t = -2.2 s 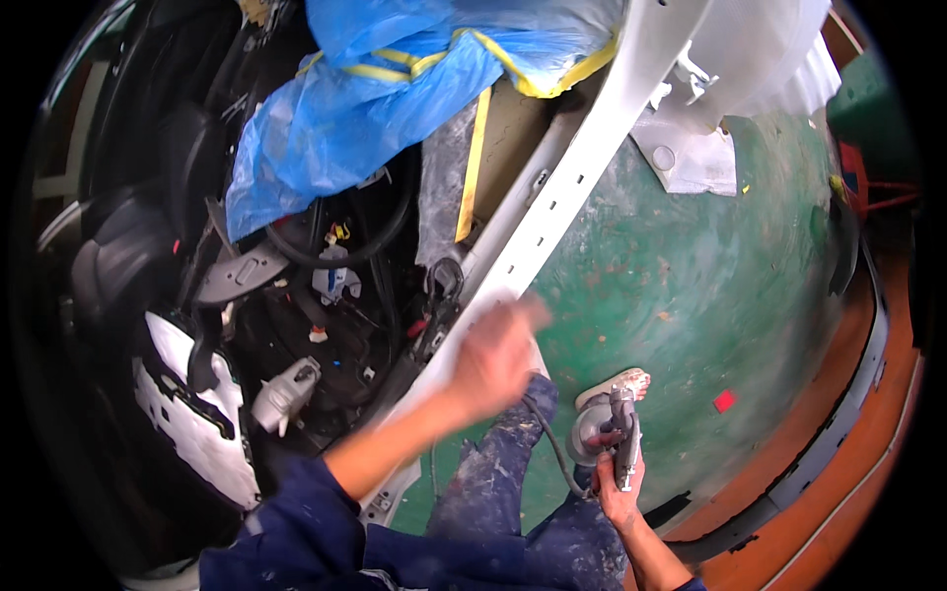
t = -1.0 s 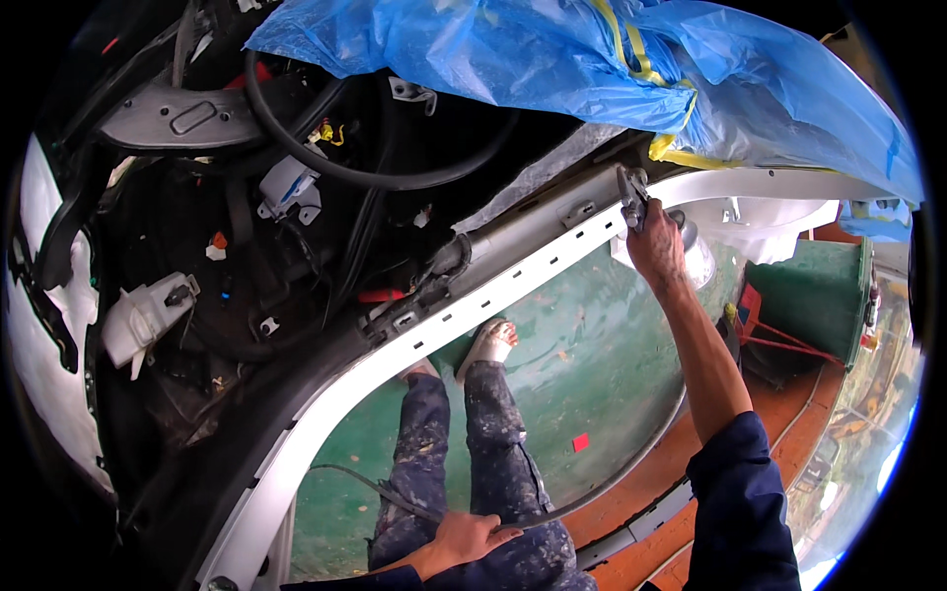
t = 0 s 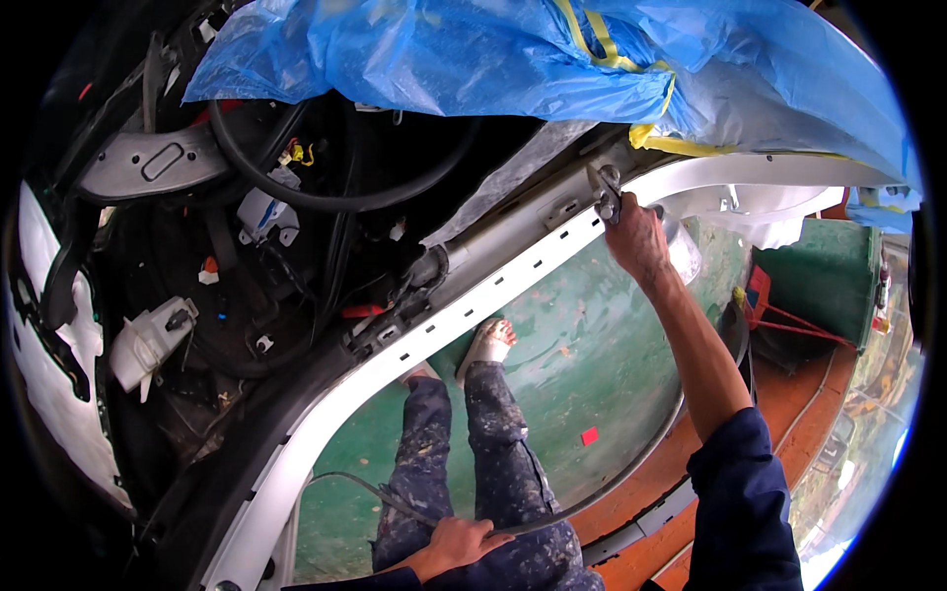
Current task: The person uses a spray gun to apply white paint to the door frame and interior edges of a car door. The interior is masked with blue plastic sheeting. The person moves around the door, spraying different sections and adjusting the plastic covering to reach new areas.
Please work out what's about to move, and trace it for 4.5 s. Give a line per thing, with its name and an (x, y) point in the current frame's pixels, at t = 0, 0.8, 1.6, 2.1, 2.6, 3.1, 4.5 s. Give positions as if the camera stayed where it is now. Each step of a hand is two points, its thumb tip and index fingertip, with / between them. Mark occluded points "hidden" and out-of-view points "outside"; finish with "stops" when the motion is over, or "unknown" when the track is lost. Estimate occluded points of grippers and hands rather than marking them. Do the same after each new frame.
silver spray gun with paint cup: (639, 222) (634, 199) (626, 192) (617, 211) (624, 199) stops
grey air hose: (599, 495) (572, 496) (563, 493) (563, 508) (562, 497) stops
left hand: (511, 539)/(479, 539) (495, 537)/(467, 539) (490, 536)/(461, 540) (486, 544)/(456, 545) stops
right hand: (610, 210)/(624, 209) (600, 190)/(607, 187) (593, 178)/(600, 177) (584, 206)/(593, 203) (590, 194)/(597, 190) stops

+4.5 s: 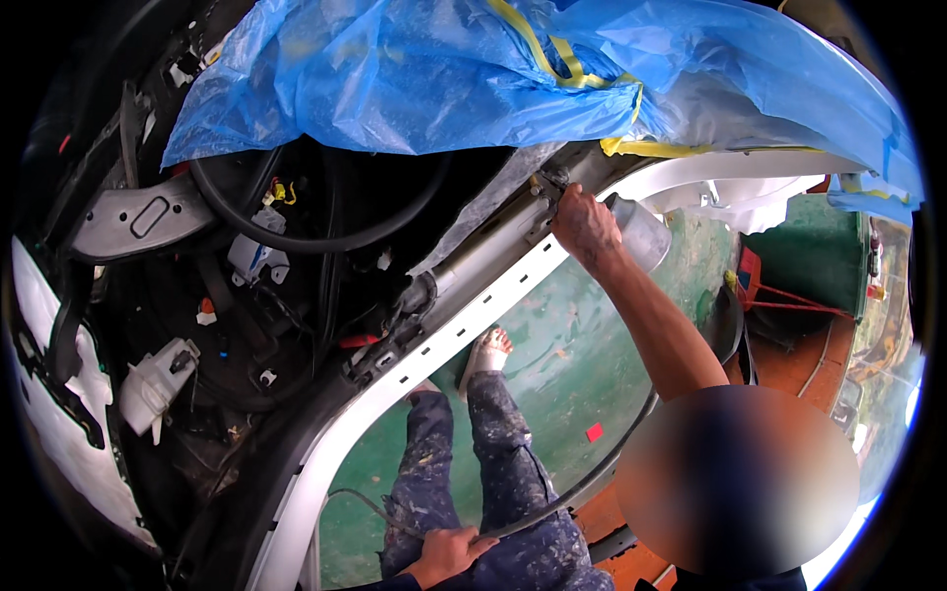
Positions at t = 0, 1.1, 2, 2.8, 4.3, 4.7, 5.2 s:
silver spray gun with paint cup: (599, 211) (631, 214) (607, 221) (608, 299) (631, 472) (617, 475) (620, 474)
grey air hose: (570, 498) (556, 505) (558, 510) (546, 523) (526, 529) stops
left hand: (496, 543)/(470, 547) (480, 545)/(455, 547) (473, 547)/(444, 550) (467, 535)/(439, 537) (503, 554)/(481, 536) (507, 579)/(489, 556) (507, 583)/(488, 562)
right hand: (569, 208)/(576, 205) (598, 204)/(606, 202) (574, 215)/(584, 215) (582, 317)/(590, 296) (619, 478)/(623, 468) (604, 485)/(608, 474) (611, 482)/(612, 473)

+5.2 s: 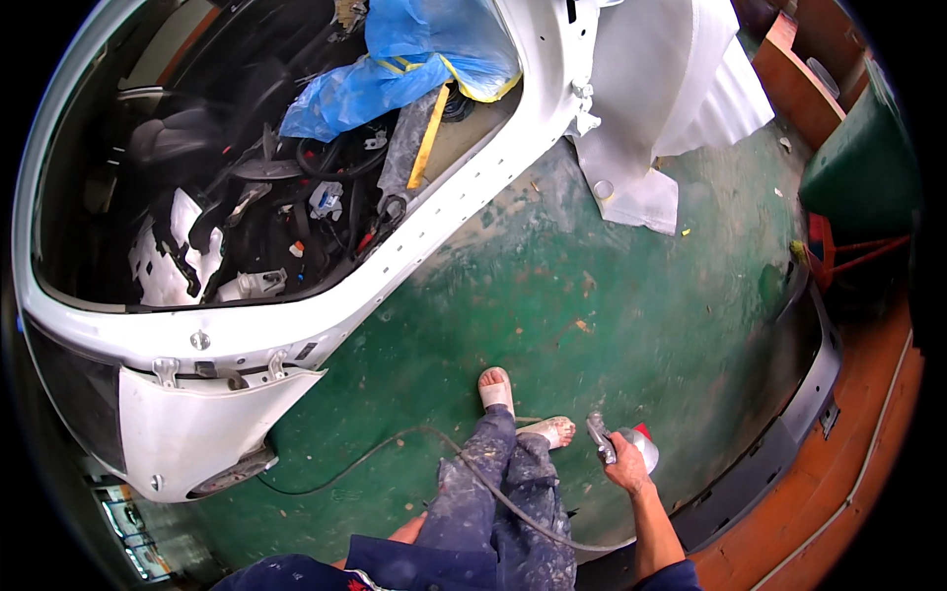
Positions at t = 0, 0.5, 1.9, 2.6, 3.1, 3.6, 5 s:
silver spray gun with paint cup: (618, 445) (600, 448) (312, 577) (337, 510) (326, 533) (331, 533) (340, 521)
grey air hose: (476, 473) (458, 473) outside (334, 570) (282, 555) (264, 552) hidden
left hand: (439, 546)/(434, 513) (452, 530)/(450, 514) outside (354, 578)/(356, 580) (329, 556)/(331, 552) (308, 545)/(308, 540) (310, 533)/(310, 524)
right hand: (604, 453)/(608, 442) (593, 476)/(588, 455) (299, 569)/(311, 562) (328, 498)/(339, 492) (322, 524)/(336, 524) (325, 526)/(342, 525) (334, 514)/(352, 513)

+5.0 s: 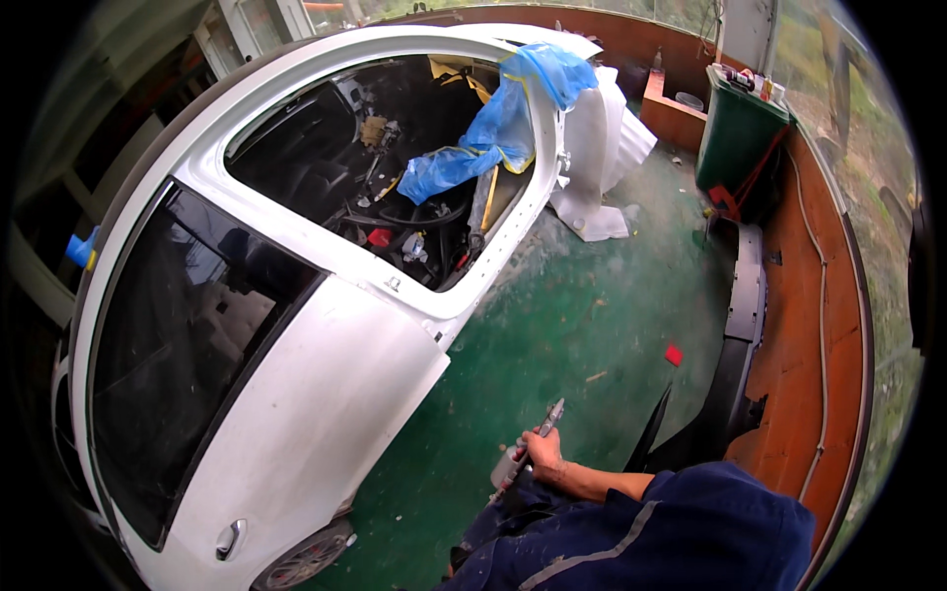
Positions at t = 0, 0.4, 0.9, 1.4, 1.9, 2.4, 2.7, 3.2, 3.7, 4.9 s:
silver spray gun with paint cup: (527, 448) (532, 448) (559, 467) (567, 397) (571, 333) (556, 323) (556, 322) (572, 159) (569, 133) (574, 135)
grey air hose: hidden hidden (446, 559) (438, 486) hidden hidden hidden (574, 246) (597, 223) (605, 227)
left hand: (465, 542)/(458, 538) (496, 504)/(493, 492) (558, 509)/(551, 502) (577, 417)/(570, 420) (579, 342)/(573, 349) (560, 319)/(557, 329) (564, 315)/(555, 322) (564, 333)/(557, 348) (616, 278)/(611, 293) (615, 295)/(611, 305)
right hand: (523, 435)/(536, 429) (529, 439)/(540, 433) (552, 460)/(564, 454) (567, 397)/(566, 389) (583, 345)/(579, 344) (568, 337)/(567, 338) (571, 334)/(569, 339) (562, 163)/(566, 162) (565, 146)/(562, 131) (569, 144)/(570, 136)

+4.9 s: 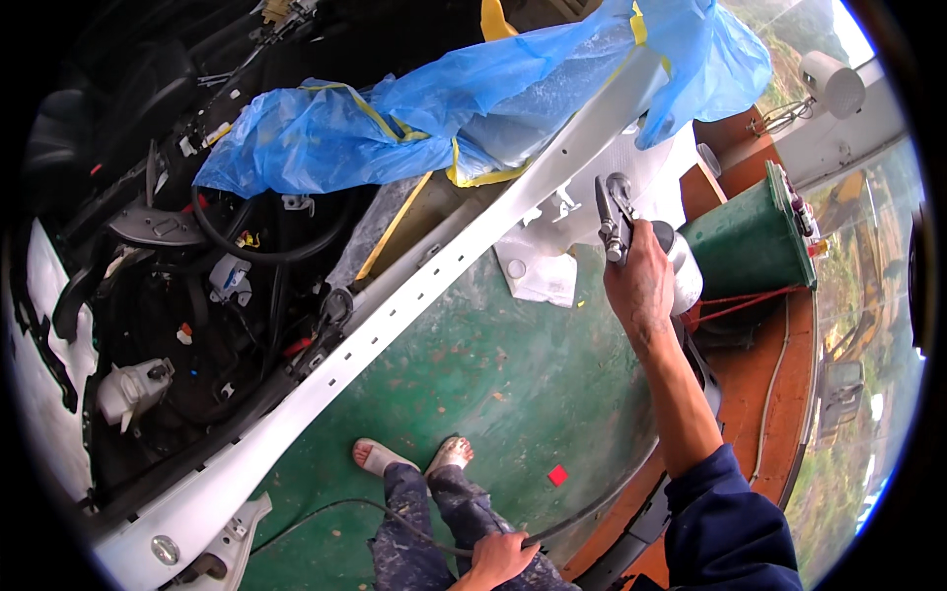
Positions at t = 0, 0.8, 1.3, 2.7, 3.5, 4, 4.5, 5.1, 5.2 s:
silver spray gun with paint cup: (639, 236) (641, 209) (630, 287) (624, 298) (622, 229) (630, 227) (621, 225) (617, 275) (610, 261)
grey air hose: (592, 508) (585, 488) (535, 475) (545, 480) (566, 488) (570, 488) (564, 491) (569, 497) (568, 486)
left hand: (540, 547)/(528, 545) (526, 534)/(514, 532) (473, 550)/(461, 555) (480, 555)/(470, 559) (503, 539)/(492, 544) (503, 537)/(492, 542) (498, 536)/(487, 542) (496, 552)/(486, 555) (495, 542)/(485, 547)
right hand: (616, 246)/(629, 230) (619, 217)/(636, 211) (642, 259)/(631, 271) (633, 274)/(627, 291) (601, 251)/(620, 224) (608, 244)/(627, 225) (599, 240)/(617, 217) (592, 277)/(609, 268) (591, 270)/(608, 255)

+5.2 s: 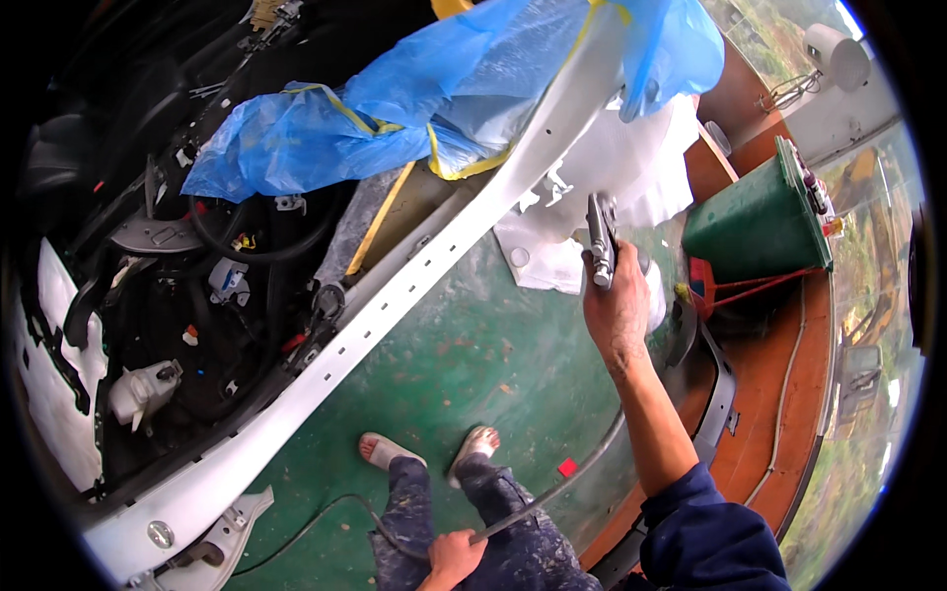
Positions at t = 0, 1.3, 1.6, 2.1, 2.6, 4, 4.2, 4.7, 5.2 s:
silver spray gun with paint cup: (614, 254) (637, 225) (634, 242) (633, 227) (590, 259) (563, 276) (571, 277) (604, 268) (608, 208)
grey air hose: (559, 489) (627, 396) (624, 394) (633, 383) (609, 425) (544, 454) (574, 435) (646, 372) (651, 331)
left hand: (486, 540)/(476, 544) (551, 504)/(542, 515) (549, 504)/(540, 515) (564, 481)/(554, 489) (552, 483)/(543, 495) (483, 508)/(471, 520) (521, 490)/(500, 501) (624, 441)/(606, 457) (624, 422)/(609, 435)
right hand: (593, 264)/(613, 248) (665, 199)/(656, 216) (657, 215)/(642, 228) (629, 212)/(626, 225) (579, 283)/(585, 254) (547, 277)/(562, 267) (557, 284)/(569, 270) (602, 265)/(599, 273) (611, 189)/(609, 205)

